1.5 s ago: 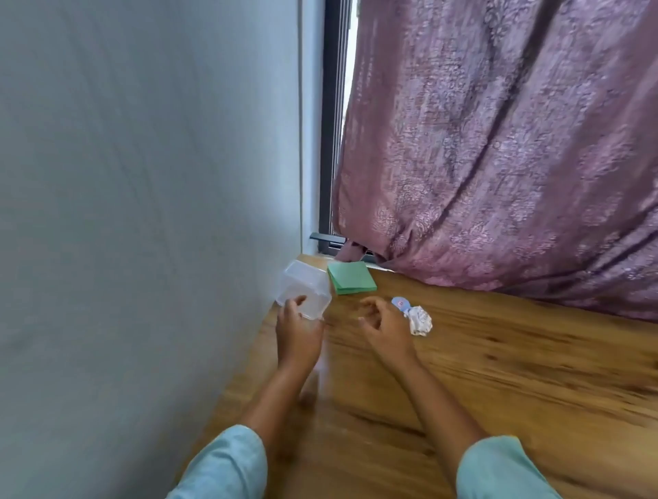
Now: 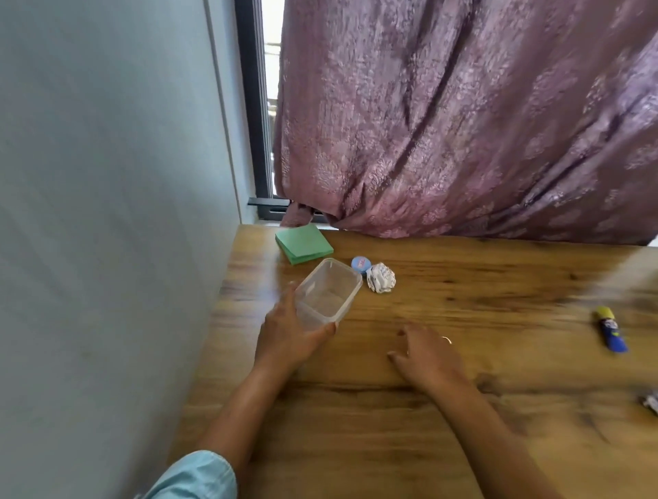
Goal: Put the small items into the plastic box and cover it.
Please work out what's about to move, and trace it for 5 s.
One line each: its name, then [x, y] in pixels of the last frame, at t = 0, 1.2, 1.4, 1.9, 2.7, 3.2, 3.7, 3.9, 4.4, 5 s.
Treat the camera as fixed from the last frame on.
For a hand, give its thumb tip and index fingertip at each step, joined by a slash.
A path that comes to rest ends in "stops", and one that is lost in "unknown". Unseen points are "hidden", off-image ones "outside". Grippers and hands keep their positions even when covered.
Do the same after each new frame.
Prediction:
clear plastic box: [328, 292] [337, 306] [335, 308] [260, 283] [290, 318] [292, 316] [308, 296] [309, 295] [328, 316] [393, 370]
white battery: hidden [240, 411] [240, 411] [239, 422] [279, 352] [299, 318] stops
small round blue container: [361, 265] [361, 265] [361, 265] [361, 265] [361, 265] [361, 265] [354, 267] [344, 260] [328, 318] hidden
left hand: [337, 323]/[304, 280] [352, 352]/[323, 320] [349, 352]/[320, 323] [270, 325]/[231, 294] [312, 348]/[271, 320] [312, 345]/[273, 318] [319, 333]/[284, 304] [319, 332]/[285, 304] [341, 353]/[311, 314] [403, 418]/[377, 367]
right hand: [387, 348]/[396, 328] [328, 329]/[327, 319] [331, 310]/[314, 304] [258, 413]/[222, 414] [289, 313]/[290, 306] [294, 301]/[281, 301] [350, 271]/[354, 264] [345, 260]/[344, 258] [329, 330]/[313, 311] [406, 369]/[399, 360]

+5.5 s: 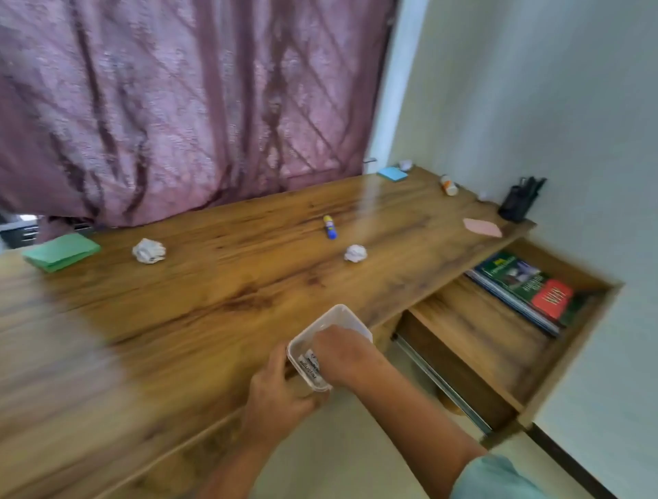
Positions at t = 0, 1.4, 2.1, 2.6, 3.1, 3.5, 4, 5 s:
clear plastic box: [324, 345] [502, 275] [532, 256] [472, 226] [451, 212] [441, 201] [432, 193] [420, 185]
small round blue container: hidden [503, 275] [524, 256] [354, 258] stops
left hand: [331, 391]/[307, 350] [507, 299]/[483, 271] [545, 279]/[521, 259] [487, 242]/[457, 230] [465, 224]/[437, 220] [452, 211]/[426, 205] [443, 204]/[419, 196] [430, 194]/[405, 187]
right hand: [329, 358]/[320, 357] [533, 283]/[505, 278] [544, 264]/[523, 261] [512, 226]/[495, 215] [482, 199]/[473, 199] [455, 188]/[458, 180] [450, 181]/[449, 180] [408, 167]/[403, 165]

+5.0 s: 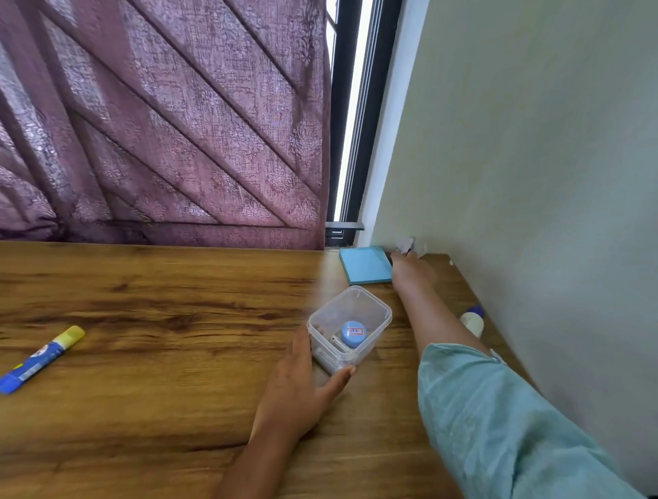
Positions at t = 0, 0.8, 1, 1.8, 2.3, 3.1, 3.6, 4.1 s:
clear plastic box: [349, 328] [353, 338] [344, 380] outside outside outside outside outside
white battery: hidden [389, 289] [376, 364] hidden hidden hidden hidden hidden
left hand: [354, 366]/[316, 319] [356, 380]/[318, 327] [347, 433]/[310, 368] outside outside outside outside outside
right hand: [400, 264]/[400, 256] [387, 288]/[391, 277] [356, 363]/[353, 345] outside outside outside outside outside

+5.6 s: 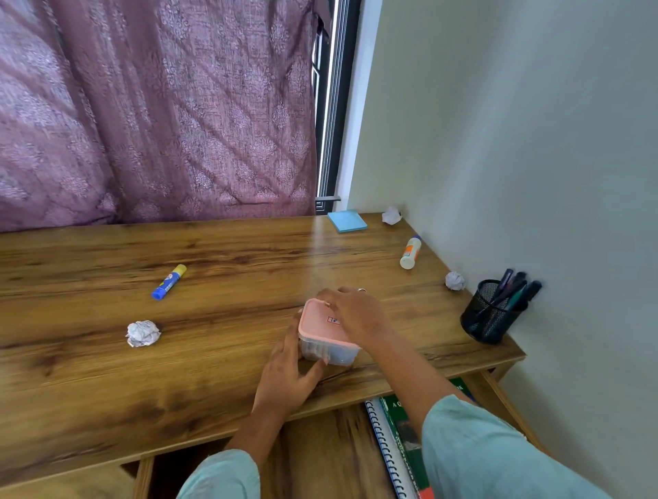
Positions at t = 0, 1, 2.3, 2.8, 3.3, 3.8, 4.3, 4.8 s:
clear plastic box: [329, 348] [331, 351] [328, 351] [329, 353] [331, 384] outside outside outside
pink plastic lid: [329, 323] [331, 326] [330, 326] [329, 327] [334, 358] outside outside outside
left hand: [328, 358]/[301, 314] [318, 345]/[309, 318] [316, 301]/[323, 301] [317, 297]/[320, 302] [311, 323]/[312, 333] outside outside outside
right hand: [331, 302]/[318, 294] [329, 299]/[326, 307] [328, 298]/[330, 306] [330, 298]/[347, 313] [358, 341]/[347, 352] [339, 489]/[330, 496] outside outside

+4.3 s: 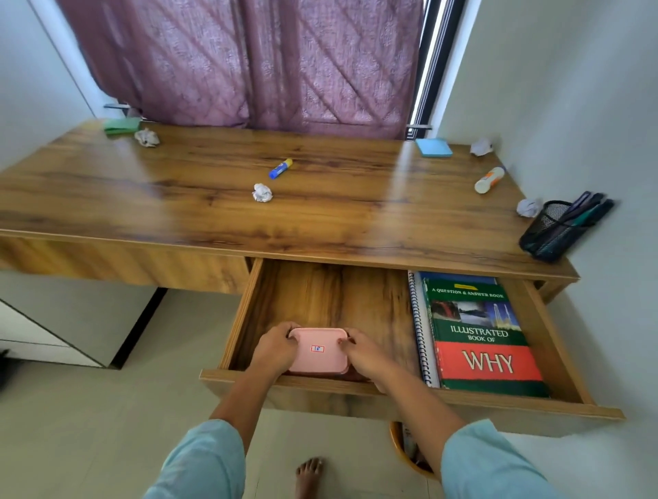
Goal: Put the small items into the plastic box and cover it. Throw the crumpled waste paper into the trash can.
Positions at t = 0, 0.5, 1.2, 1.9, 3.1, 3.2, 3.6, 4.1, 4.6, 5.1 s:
clear plastic box: [318, 357] [318, 370] [316, 374] [316, 374] hidden hidden hidden hidden hidden hidden
pink plastic lid: [318, 350] [318, 362] [317, 364] [317, 364] hidden hidden hidden hidden hidden hidden
wooden drawer: [386, 340] [386, 340] [389, 341] [386, 305] [373, 284] stops
left hand: [297, 331]/[302, 328] [297, 356]/[290, 337] [286, 403]/[274, 368] [299, 314]/[291, 276] [310, 289]/[314, 251] [311, 291]/[315, 252] [343, 247]/[331, 228] [406, 231]/[401, 211] [421, 178]/[425, 171] [490, 152]/[491, 136]
right hand: [341, 333]/[339, 328] [342, 365]/[351, 340] [398, 411]/[402, 385] [390, 326]/[408, 277] [412, 254]/[408, 228] [409, 256]/[408, 230] [398, 255]/[402, 253] [458, 206]/[469, 198] [504, 195]/[507, 197] [506, 193]/[511, 193]

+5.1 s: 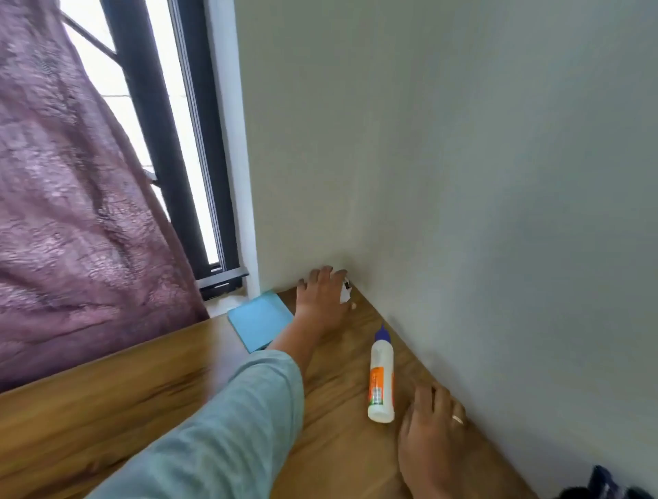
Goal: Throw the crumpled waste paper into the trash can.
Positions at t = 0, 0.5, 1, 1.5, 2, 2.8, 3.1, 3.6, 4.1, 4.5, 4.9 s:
crumpled paper ball: [342, 289] [284, 396] outside hidden hidden hidden hidden hidden hidden hidden hidden
left hand: [352, 301]/[341, 270] [315, 360]/[319, 351] outside unknown
right hand: [419, 404]/[421, 388] [423, 415]/[418, 396] outside outside unknown

